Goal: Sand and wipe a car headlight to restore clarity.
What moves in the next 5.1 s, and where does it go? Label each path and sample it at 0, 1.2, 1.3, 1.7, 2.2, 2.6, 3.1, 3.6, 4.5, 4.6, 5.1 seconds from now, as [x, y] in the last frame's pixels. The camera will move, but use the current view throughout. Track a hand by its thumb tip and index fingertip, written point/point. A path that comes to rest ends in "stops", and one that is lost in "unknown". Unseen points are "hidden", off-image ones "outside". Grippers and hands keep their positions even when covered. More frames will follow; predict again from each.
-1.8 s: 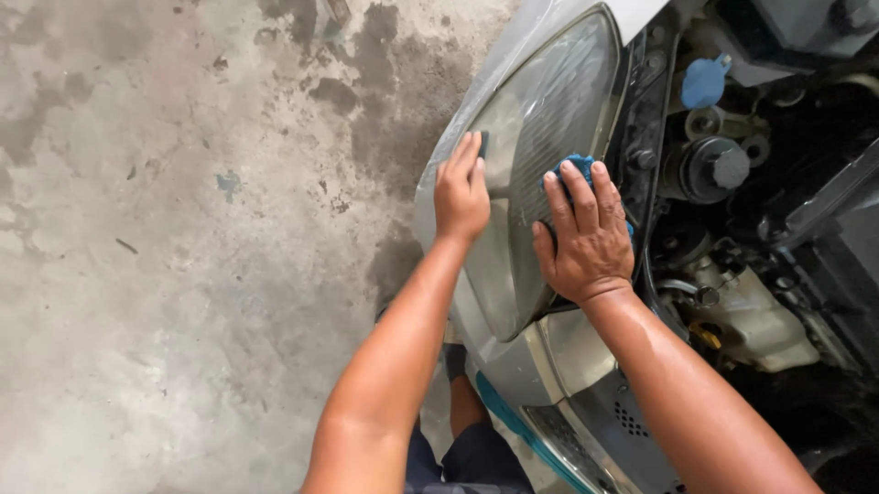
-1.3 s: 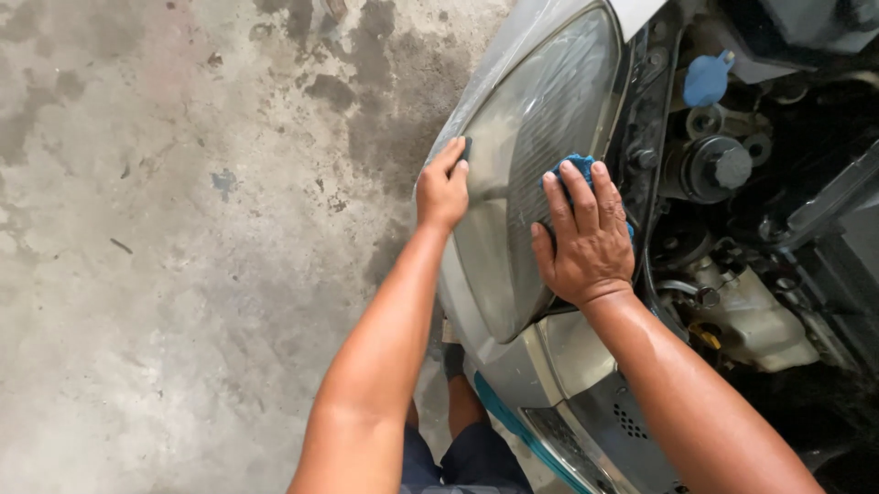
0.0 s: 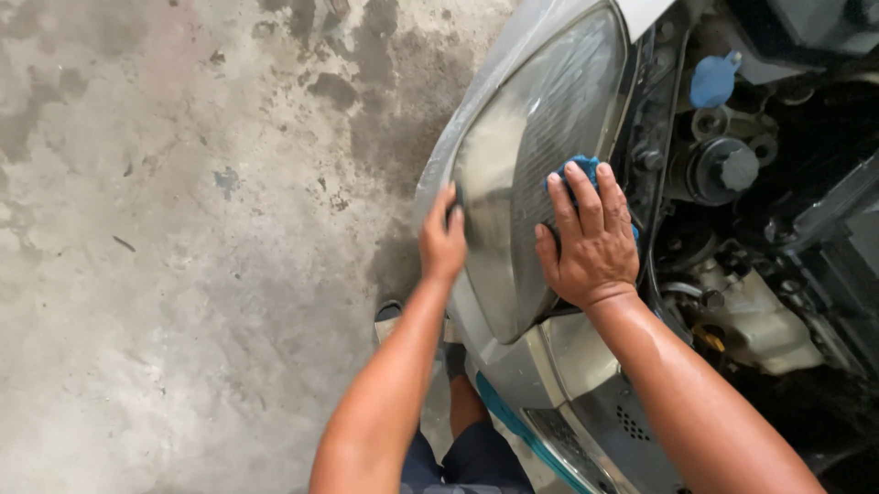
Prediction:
dark gray sandpaper: [453, 209] [459, 237] [469, 279] [456, 179] [485, 154] [498, 235] [503, 263] [514, 263] [530, 122] [528, 115] [492, 147]
left hand: [458, 210]/[452, 188] [463, 234]/[452, 214] [478, 277]/[465, 254] [462, 191]/[453, 167] [481, 173]/[481, 144] [506, 260]/[502, 229] [511, 289]/[511, 257] [516, 291]/[522, 253] [522, 173]/[535, 125] [519, 159]/[531, 109] [483, 166]/[487, 128]

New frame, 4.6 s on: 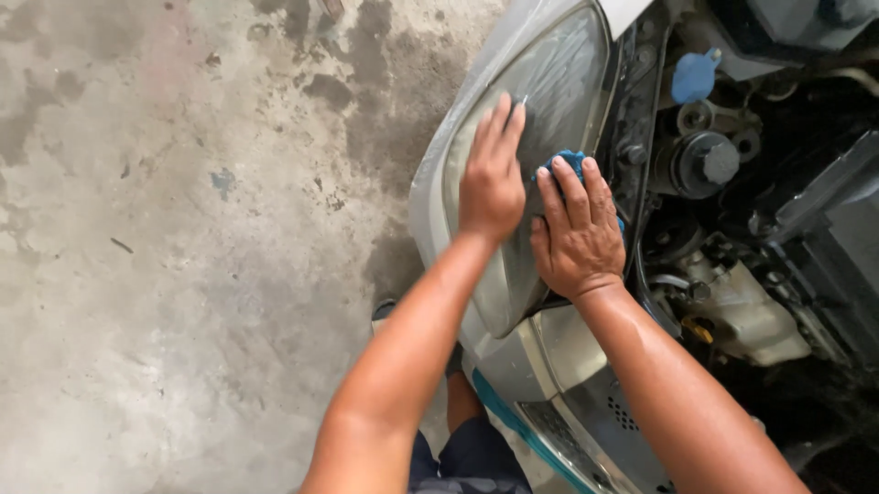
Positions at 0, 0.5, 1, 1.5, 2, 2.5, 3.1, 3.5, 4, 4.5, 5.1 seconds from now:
dark gray sandpaper: [515, 113] [482, 145] [474, 182] [483, 208] [493, 235] [503, 265] hidden hidden hidden hidden hidden
left hand: [507, 156]/[517, 106] [473, 163]/[476, 126] [471, 199]/[468, 160] [505, 254]/[473, 218] [534, 297]/[486, 241] [546, 327]/[507, 267] [538, 295]/[492, 243] [521, 301]/[474, 246] [498, 246]/[455, 204] [482, 218]/[445, 179] [480, 245]/[451, 213]

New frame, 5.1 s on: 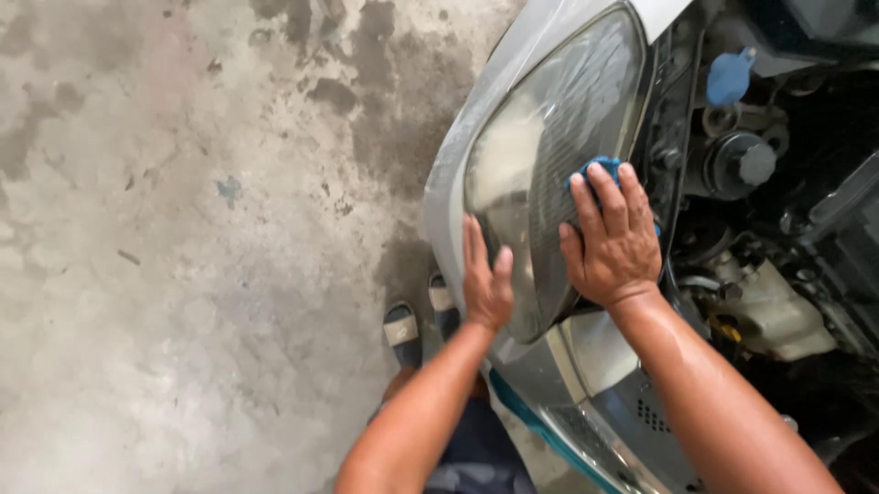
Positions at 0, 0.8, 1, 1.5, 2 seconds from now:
dark gray sandpaper: hidden [487, 289] [484, 350] [434, 349] [393, 376]
blue cloth: [603, 172] [529, 157] [512, 255] [529, 172] [552, 313]
left hand: [506, 248]/[473, 215] [494, 297]/[478, 274] [476, 337]/[472, 318] [428, 338]/[426, 314] [385, 368]/[390, 340]
right hand: [565, 226]/[577, 178] [464, 190]/[467, 168] [471, 289]/[474, 272] [471, 203]/[470, 171] [512, 348]/[508, 341]

